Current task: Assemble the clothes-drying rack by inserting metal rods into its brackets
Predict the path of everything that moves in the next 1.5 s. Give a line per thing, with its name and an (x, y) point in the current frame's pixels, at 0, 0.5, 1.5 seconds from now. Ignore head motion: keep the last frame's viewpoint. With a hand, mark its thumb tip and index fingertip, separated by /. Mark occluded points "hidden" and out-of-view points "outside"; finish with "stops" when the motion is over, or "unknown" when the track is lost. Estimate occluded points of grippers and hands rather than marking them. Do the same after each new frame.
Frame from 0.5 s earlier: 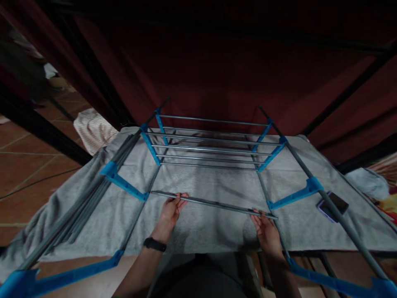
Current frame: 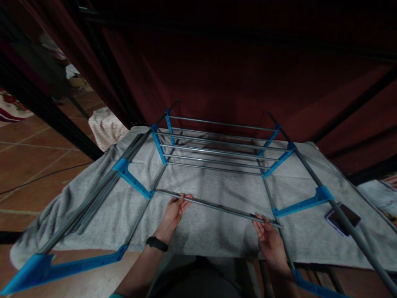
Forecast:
gray metal rod: (216, 207) (216, 207) (208, 204)

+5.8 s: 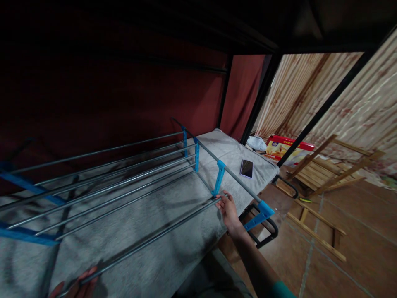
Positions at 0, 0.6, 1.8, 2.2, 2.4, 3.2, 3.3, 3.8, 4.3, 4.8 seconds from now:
gray metal rod: (163, 233) (148, 237) (102, 216) (98, 171) (144, 178) (151, 230) (152, 232) (161, 238) (162, 241) (161, 242)
right hand: (220, 194)/(224, 194) (211, 202)/(215, 203) (191, 226)/(194, 223) (187, 232)/(188, 230) (190, 224)/(191, 223) (188, 208)/(191, 200) (190, 207)/(192, 201) (195, 207)/(198, 207) (201, 205)/(205, 206) (215, 204)/(215, 203)

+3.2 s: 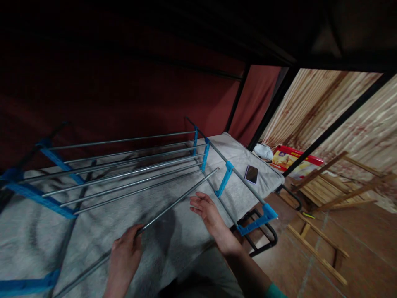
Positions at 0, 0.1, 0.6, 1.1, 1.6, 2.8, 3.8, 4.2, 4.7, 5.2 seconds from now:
gray metal rod: (155, 219) (156, 221) (164, 227) (166, 230) (164, 231) (151, 223) (134, 213) (131, 220) (134, 219) (134, 219)
metal drying rack with blue brackets: (140, 175) (140, 175) (140, 175) (140, 175) (140, 175) (141, 176) (140, 179) (142, 180) (142, 182) (141, 184)
left hand: (141, 232)/(144, 227) (141, 234)/(144, 229) (144, 244)/(150, 237) (146, 243)/(152, 237) (149, 242)/(153, 238) (137, 232)/(146, 225) (138, 213)/(146, 206) (135, 213)/(134, 211) unknown
right hand: (195, 201)/(198, 196) (197, 201)/(198, 196) (200, 202)/(202, 203) (206, 202)/(209, 204) (218, 203)/(218, 202) (218, 196)/(217, 197) (208, 189)/(206, 180) (205, 184)/(205, 176) (204, 175)/(204, 171) (203, 174)/(203, 173)

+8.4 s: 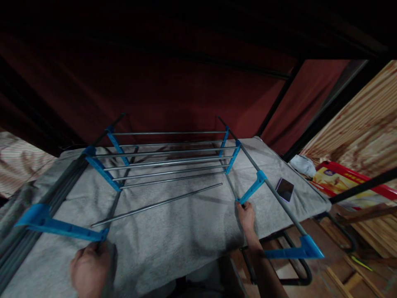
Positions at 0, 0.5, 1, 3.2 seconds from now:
left hand: (105, 241)/(102, 248) (145, 228)/(151, 213) (159, 209)/(168, 201) (147, 209)/(157, 206)
right hand: (238, 201)/(238, 207) (233, 218)/(233, 211) (226, 219)/(225, 214) (235, 202)/(237, 208)

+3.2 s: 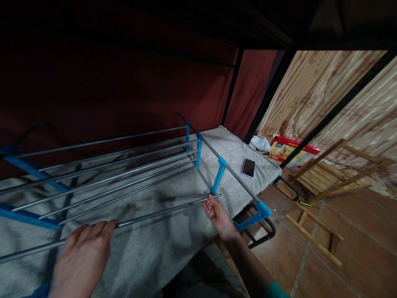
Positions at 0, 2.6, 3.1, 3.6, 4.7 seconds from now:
gray metal rod: (133, 221) (122, 216) (96, 203) (138, 178) (143, 230)
right hand: (207, 194)/(210, 199) (191, 227)/(194, 224) (167, 243)/(170, 247) (171, 228)/(174, 227) (176, 191)/(179, 193)

